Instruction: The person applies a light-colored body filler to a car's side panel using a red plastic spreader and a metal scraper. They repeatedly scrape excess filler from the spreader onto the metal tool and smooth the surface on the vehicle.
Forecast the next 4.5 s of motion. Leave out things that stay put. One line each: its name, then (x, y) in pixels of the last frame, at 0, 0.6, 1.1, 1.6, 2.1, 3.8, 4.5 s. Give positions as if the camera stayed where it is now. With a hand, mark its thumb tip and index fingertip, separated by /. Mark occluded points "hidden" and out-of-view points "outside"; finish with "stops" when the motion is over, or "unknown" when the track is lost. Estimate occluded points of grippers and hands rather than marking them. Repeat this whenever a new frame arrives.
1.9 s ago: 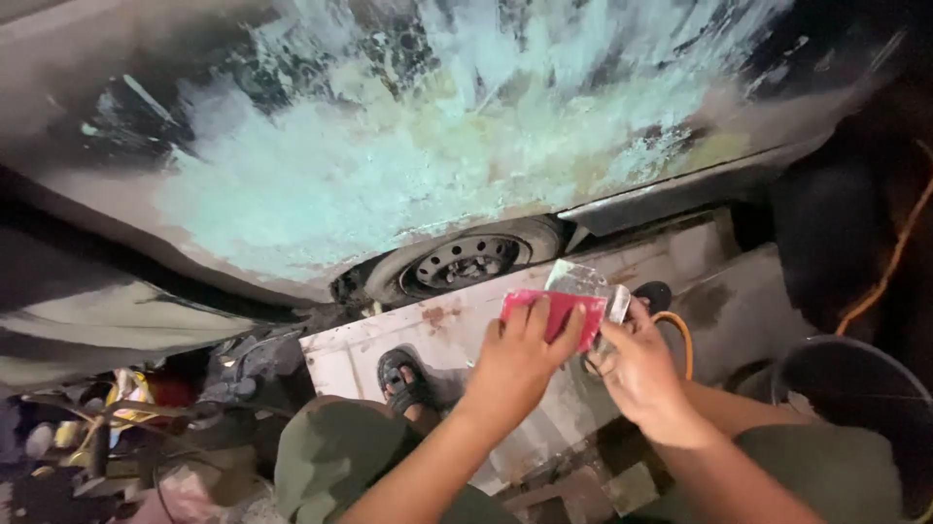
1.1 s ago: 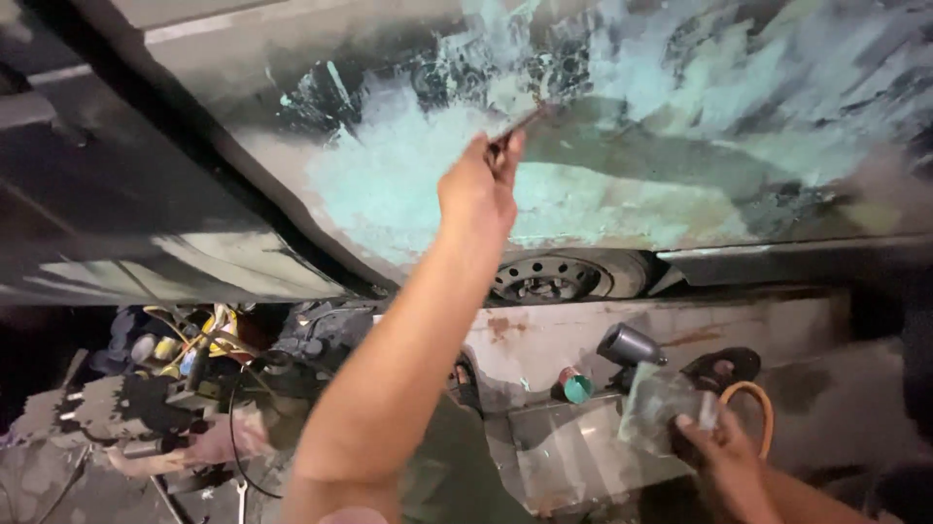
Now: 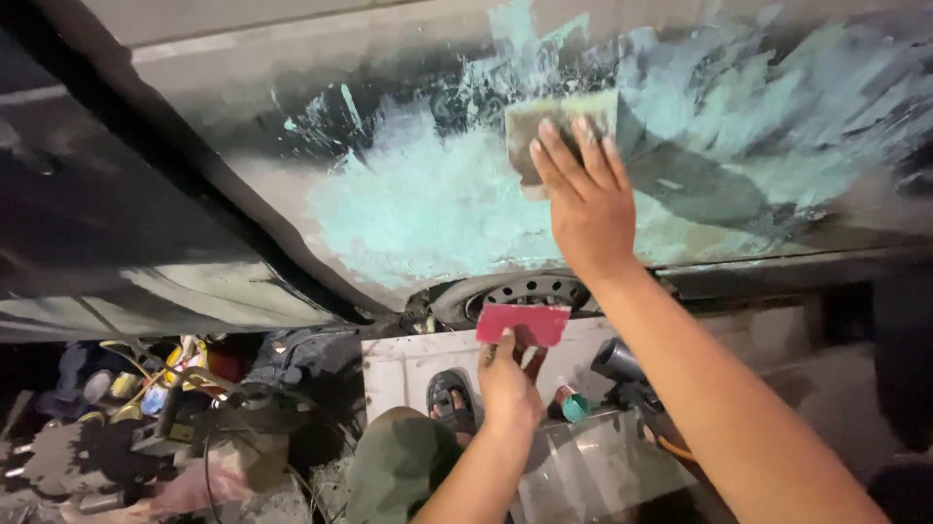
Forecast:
red plastic spreader: (522, 325) (516, 304) (513, 294) (497, 173) (530, 258) (420, 286) (573, 398)
metal scraper: (561, 134) (548, 173) (594, 214) (681, 448) (669, 445) (662, 457) (706, 429)
left hand: (507, 327)/(500, 328) (505, 312)/(504, 306) (502, 306)/(498, 301) (481, 167)/(475, 173) (521, 264)/(521, 257) (424, 286)/(419, 277) (547, 395)/(551, 375)
right hand: (552, 170)/(531, 143) (538, 216)/(518, 187) (604, 238)/(568, 211) outside/(670, 446) (696, 487)/(677, 451) (695, 511)/(670, 470) (722, 449)/(717, 433)

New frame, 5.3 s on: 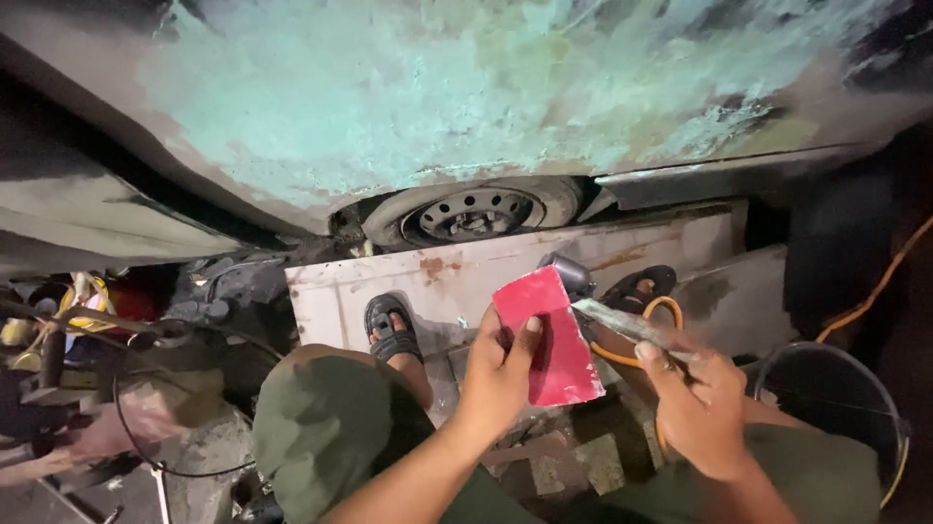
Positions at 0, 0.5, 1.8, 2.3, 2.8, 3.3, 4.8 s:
red plastic spreader: (548, 336) (512, 312) (572, 341) (596, 369) (557, 368) (544, 353) (538, 306)
metal scraper: (630, 329) (626, 328) (715, 315) (659, 295) (623, 344) (638, 393) (642, 350)
left hand: (531, 321)/(535, 306) (497, 312)/(504, 291) (532, 360)/(592, 348) (580, 403)/(595, 391) (535, 382)/(549, 366) (533, 358)/(539, 338) (499, 335)/(556, 293)
right hand: (647, 351)/(655, 370) (643, 356)/(665, 385) (737, 327)/(738, 293) (679, 288)/(689, 254) (647, 335)/(650, 297) (662, 389)/(667, 352) (665, 349)/(677, 313)

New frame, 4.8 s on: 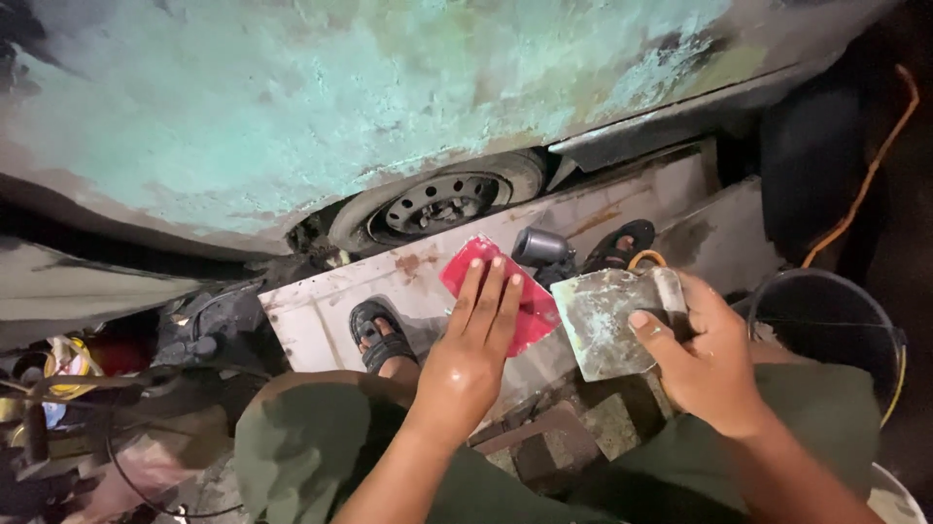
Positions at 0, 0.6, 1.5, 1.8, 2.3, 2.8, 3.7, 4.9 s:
red plastic spreader: (503, 295) (519, 318) (531, 328) (532, 328) (528, 311) (558, 339) (553, 335) (471, 271)
metal scraper: (618, 320) (624, 334) (632, 320) (618, 315) (626, 314) (617, 310) (610, 309) (637, 278)
left hand: (470, 332)/(517, 279) (509, 339)/(522, 303) (501, 350)/(515, 321) (506, 336)/(519, 320) (521, 325)/(531, 324) (559, 366)/(548, 329) (555, 360)/(547, 358) (453, 283)/(450, 272)
right hand: (639, 316)/(648, 276) (645, 326)/(650, 302) (652, 321)/(664, 284) (621, 319)/(642, 289) (644, 322)/(651, 306) (637, 311)/(639, 295) (630, 308)/(632, 289) (652, 302)/(663, 308)

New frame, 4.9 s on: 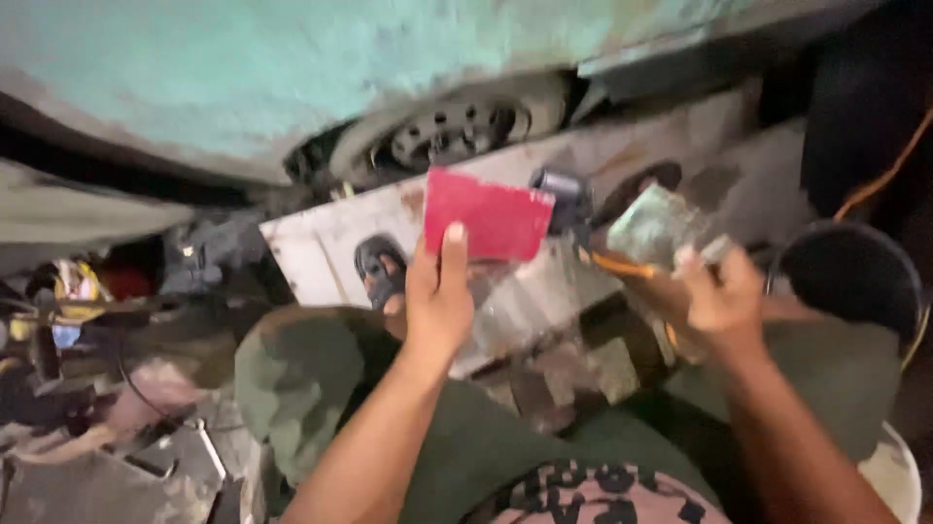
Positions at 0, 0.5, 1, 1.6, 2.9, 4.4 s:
red plastic spreader: (487, 217) (534, 236) (499, 230) (525, 249) (501, 240) (499, 248)
metal scraper: (663, 231) (603, 234) (618, 224) (620, 227) (625, 251) (618, 270)
left hand: (467, 229)/(464, 217) (522, 257)/(520, 238) (495, 257)/(494, 229) (518, 276)/(509, 256) (493, 250)/(493, 239) (488, 263)/(484, 244)
right hand: (677, 258)/(687, 265) (630, 237)/(638, 232) (649, 231)/(647, 202) (648, 239)/(664, 208) (633, 274)/(641, 273) (642, 277)/(649, 275)

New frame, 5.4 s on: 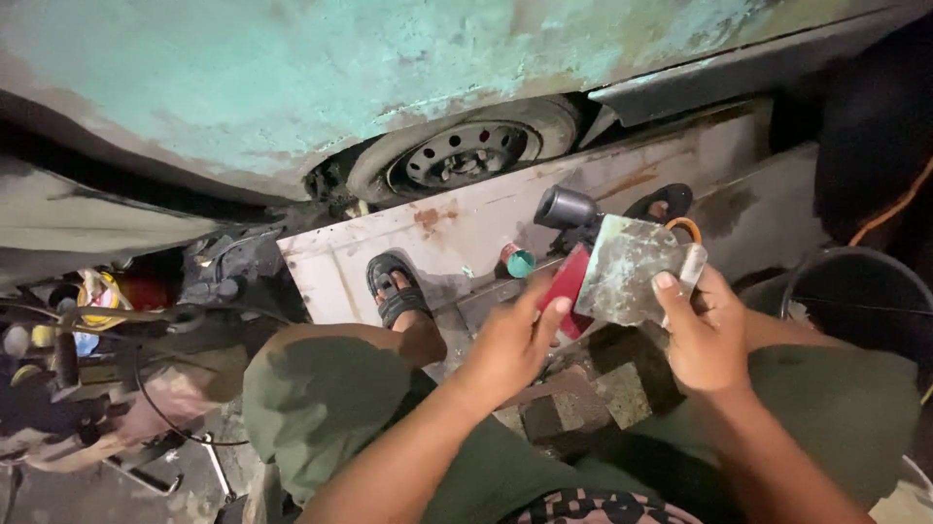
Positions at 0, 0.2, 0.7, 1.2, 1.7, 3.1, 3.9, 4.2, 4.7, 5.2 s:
red plastic spreader: (566, 291) (563, 276) (539, 260) (521, 257) (524, 253) (585, 342) (603, 374) (550, 329) (528, 289) (524, 281)
metal scraper: (639, 272) (663, 258) (669, 300) (631, 313) (614, 327) (658, 322) (632, 279) (676, 284) (619, 300) (639, 287)
left hand: (562, 305)/(561, 288) (551, 302)/(564, 278) (517, 289)/(551, 264) (522, 276)/(546, 256) (525, 276)/(544, 263) (580, 367)/(594, 362) (602, 409)/(606, 401) (558, 358)/(540, 331) (513, 293)/(511, 292) (509, 287)/(511, 274)
right hand: (652, 273)/(658, 267) (698, 288)/(705, 271) (703, 292)/(721, 246) (658, 306)/(672, 263) (640, 314)/(652, 271) (721, 363)/(696, 333) (686, 314)/(664, 292) (703, 275)/(701, 246) (645, 299)/(643, 296) (659, 293)/(642, 281)

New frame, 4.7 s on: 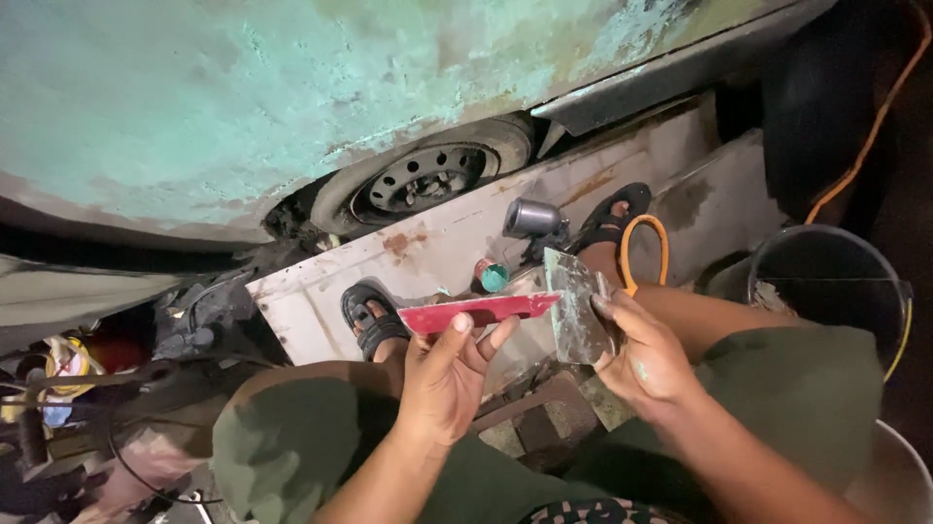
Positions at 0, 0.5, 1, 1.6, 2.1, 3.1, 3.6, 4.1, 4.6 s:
red plastic spreader: (478, 311) (473, 304) (482, 311) (472, 301) (503, 313) (523, 320) (534, 331) (515, 307) (521, 314)
metal scraper: (577, 307) (593, 292) (565, 315) (613, 303) (604, 301) (640, 302) (620, 307) (618, 308) (597, 314)
left hand: (464, 317)/(462, 317) (458, 312)/(460, 299) (478, 321)/(468, 327) (458, 306)/(465, 290) (496, 327)/(512, 305) (509, 329)/(530, 303) (536, 342)/(527, 373) (505, 329)/(507, 310) (488, 342)/(507, 320)
right hand: (601, 303)/(599, 301) (613, 296)/(596, 286) (587, 314)/(574, 303) (645, 301)/(648, 278) (633, 297)/(632, 276) (667, 291)/(672, 268) (649, 302)/(661, 274) (654, 293)/(652, 263) (622, 301)/(625, 268)

